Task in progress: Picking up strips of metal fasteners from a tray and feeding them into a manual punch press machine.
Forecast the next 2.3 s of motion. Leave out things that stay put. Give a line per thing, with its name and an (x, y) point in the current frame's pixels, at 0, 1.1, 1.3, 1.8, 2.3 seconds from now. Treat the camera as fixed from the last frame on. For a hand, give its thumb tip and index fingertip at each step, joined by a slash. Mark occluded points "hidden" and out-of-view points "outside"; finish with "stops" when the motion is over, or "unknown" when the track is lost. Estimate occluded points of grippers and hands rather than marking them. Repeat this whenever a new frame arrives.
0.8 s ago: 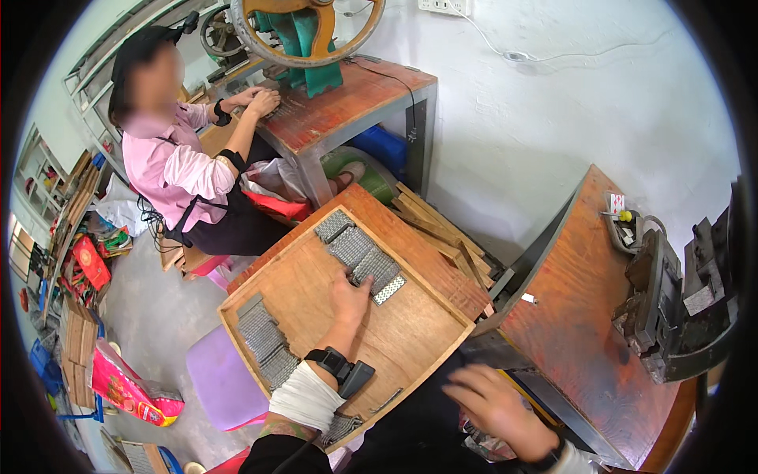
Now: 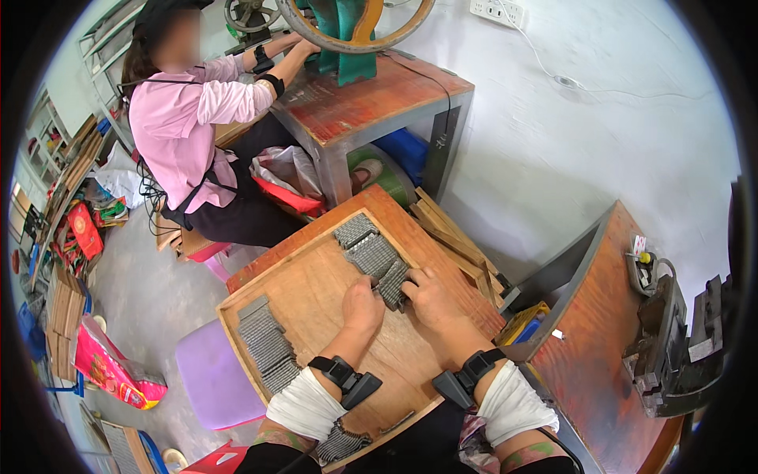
left hand: (373, 291)/(373, 281) (379, 274)/(351, 254) (381, 274)/(355, 250) (384, 277)/(366, 244) (394, 289)/(376, 244)
right hand: (408, 300)/(405, 291) (402, 287)/(392, 281) (400, 287)/(389, 280) (404, 296)/(391, 276) (401, 295)/(389, 254)

